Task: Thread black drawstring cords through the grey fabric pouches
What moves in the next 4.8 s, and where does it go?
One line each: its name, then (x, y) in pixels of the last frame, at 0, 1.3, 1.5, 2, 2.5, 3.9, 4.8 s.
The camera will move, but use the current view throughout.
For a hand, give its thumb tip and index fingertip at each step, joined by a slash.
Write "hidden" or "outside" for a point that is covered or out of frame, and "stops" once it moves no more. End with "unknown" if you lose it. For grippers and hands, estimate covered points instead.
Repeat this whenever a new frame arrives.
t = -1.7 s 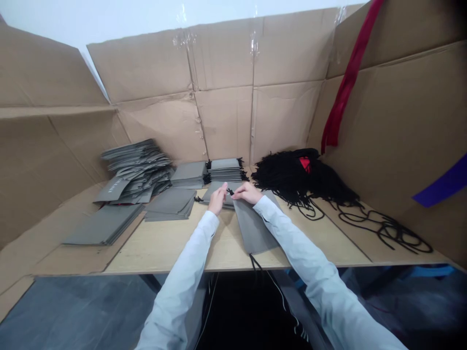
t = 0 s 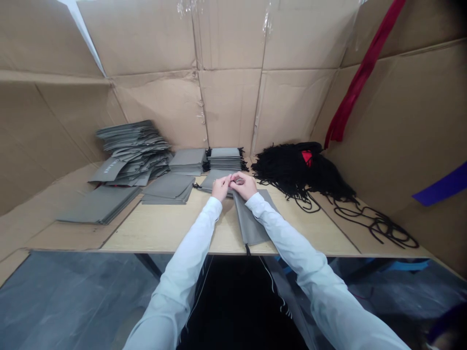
grey fabric pouch: (252, 220) (244, 219) (243, 222) stops
left hand: (231, 176)/(232, 186) (239, 189)/(238, 185) stops
right hand: (232, 184)/(231, 182) (231, 183)/(234, 180) (232, 183)/(239, 190) (234, 186)/(234, 182) (235, 184)/(234, 181) (238, 175)/(237, 183) (237, 181)/(235, 181)

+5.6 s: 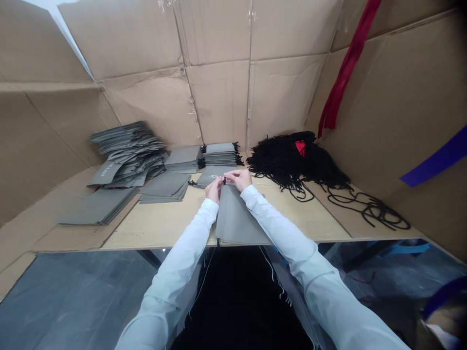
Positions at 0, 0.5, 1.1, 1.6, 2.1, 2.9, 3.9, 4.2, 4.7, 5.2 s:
black drawstring cord: (224, 180) (228, 179) (229, 178) (229, 179) (231, 179) (232, 185) (229, 182) (229, 182) (230, 181) (227, 179)
left hand: (224, 178)/(223, 178) (227, 178)/(228, 179) (233, 183)/(232, 183) (232, 184)/(232, 184) (232, 183)/(234, 183) (234, 188)/(234, 187) (229, 185)/(229, 185) (231, 185)/(231, 185) (231, 184)/(230, 183) (230, 184)/(226, 176)
right hand: (225, 174)/(225, 175) (226, 173)/(227, 178) (236, 164)/(230, 172) (228, 177)/(227, 179) (230, 173)/(230, 176) (232, 186)/(231, 179) (229, 178)/(228, 180) (228, 179)/(228, 180) (229, 175)/(228, 177) (229, 175)/(227, 175)

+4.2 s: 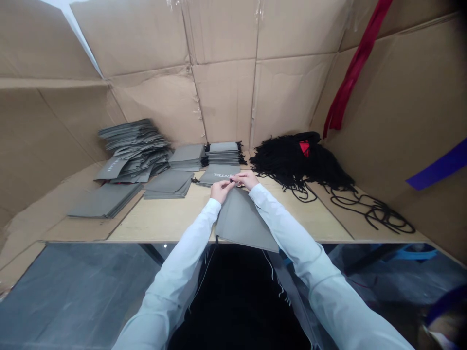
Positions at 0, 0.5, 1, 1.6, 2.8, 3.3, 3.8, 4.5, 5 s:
grey fabric pouch: (244, 220) (243, 219) (241, 216) (241, 210) (242, 199) (232, 197) (230, 196) (207, 199) (220, 212)
black drawstring cord: (232, 181) (233, 179) (230, 178) (238, 174) (257, 174) (253, 172) (249, 170) (220, 164) (243, 180)
left hand: (234, 184)/(234, 183) (234, 183)/(232, 182) (233, 182)/(229, 175) (235, 185)/(232, 179) (216, 182)/(215, 187) unknown
right hand: (231, 178)/(231, 179) (232, 174)/(231, 176) (232, 173)/(230, 174) (240, 168)/(242, 170) (259, 170)/(260, 169) (257, 169)/(258, 168) (260, 161)/(255, 167) (241, 189)/(238, 190) (244, 179)/(245, 174)

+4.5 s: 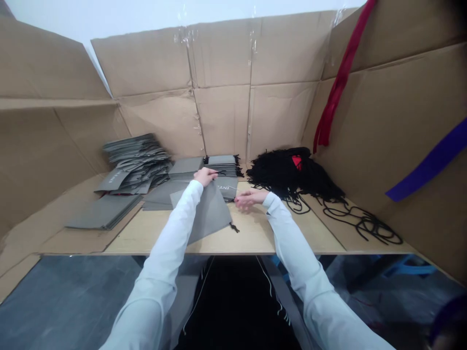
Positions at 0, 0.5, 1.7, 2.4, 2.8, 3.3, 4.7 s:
grey fabric pouch: (205, 210) (218, 223) (217, 228) (220, 229) (217, 229) (219, 225) (254, 214)
black drawstring cord: (218, 176) (240, 191) (245, 190) (245, 193) (244, 192) (239, 194) (230, 194)
left hand: (217, 175)/(217, 175) (242, 191)/(243, 196) (243, 194)/(244, 198) (244, 195)/(243, 187) (242, 198)/(245, 200) (239, 199)/(241, 195) (227, 195)/(227, 190)
right hand: (238, 200)/(235, 201) (241, 191)/(241, 186) (247, 186)/(249, 184) (247, 185)/(246, 185) (244, 188)/(242, 188) (240, 188)/(236, 187) (231, 194)/(230, 194)

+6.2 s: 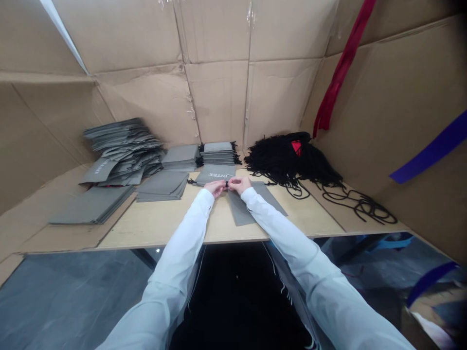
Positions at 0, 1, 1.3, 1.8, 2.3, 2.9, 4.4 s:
grey fabric pouch: (254, 204) (255, 202) (255, 202) (259, 203) (266, 204) stops

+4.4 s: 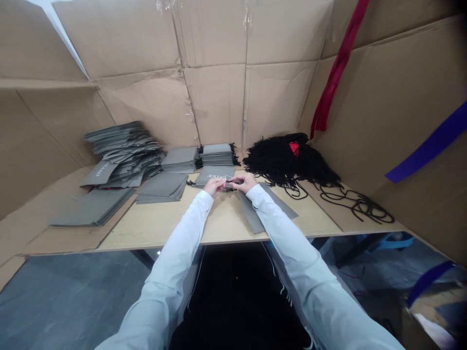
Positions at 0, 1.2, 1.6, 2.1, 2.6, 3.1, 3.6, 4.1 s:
left hand: (227, 180)/(223, 188) (232, 190)/(229, 186) (227, 186)/(224, 180) (230, 186)/(230, 190) (223, 179)/(220, 185) (225, 181)/(225, 190) (229, 184)/(226, 192) (224, 183)/(227, 187)

